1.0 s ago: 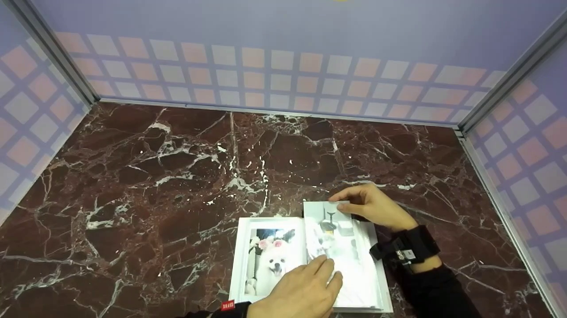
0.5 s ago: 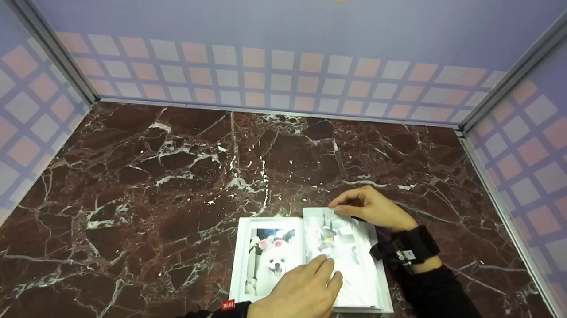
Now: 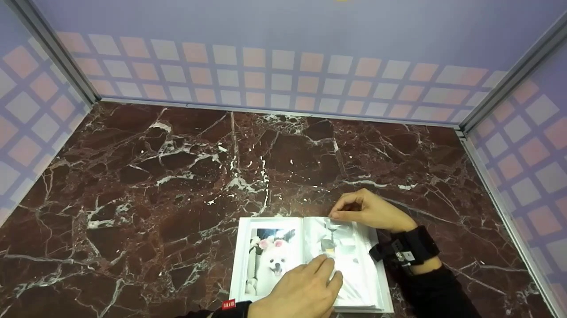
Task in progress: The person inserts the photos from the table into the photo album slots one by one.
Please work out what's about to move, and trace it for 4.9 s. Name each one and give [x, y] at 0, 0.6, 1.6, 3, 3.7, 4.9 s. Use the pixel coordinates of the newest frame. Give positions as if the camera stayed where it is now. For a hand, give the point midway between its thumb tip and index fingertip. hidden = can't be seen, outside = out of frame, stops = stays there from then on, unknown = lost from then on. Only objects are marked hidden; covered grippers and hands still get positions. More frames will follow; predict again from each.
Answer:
white photo album with illustrated cover: [308, 264] [308, 264] [305, 249] [304, 248] [304, 246] [283, 239]
left hand: [331, 282] [330, 279] [307, 250] [246, 214] [242, 207] [222, 194]
right hand: [329, 215] [328, 217] [335, 211] [337, 211] [339, 211] [344, 208]

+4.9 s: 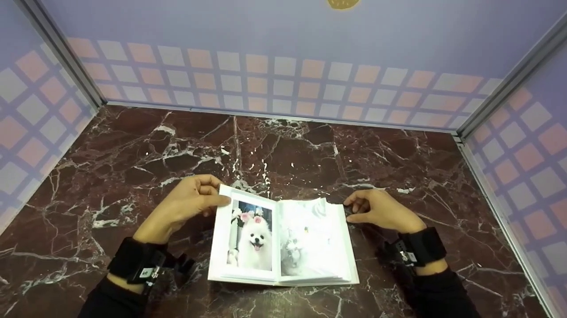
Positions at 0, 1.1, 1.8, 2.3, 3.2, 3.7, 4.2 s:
white photo album with illustrated cover: [283, 240] [311, 240] [320, 245] [321, 242] [323, 241] [323, 240] hidden
left hand: [225, 195] [298, 181] [323, 208] [295, 206] [296, 223] [294, 224] unknown
right hand: [343, 210] [342, 211] [342, 211] [345, 210] [342, 223] [342, 224] unknown

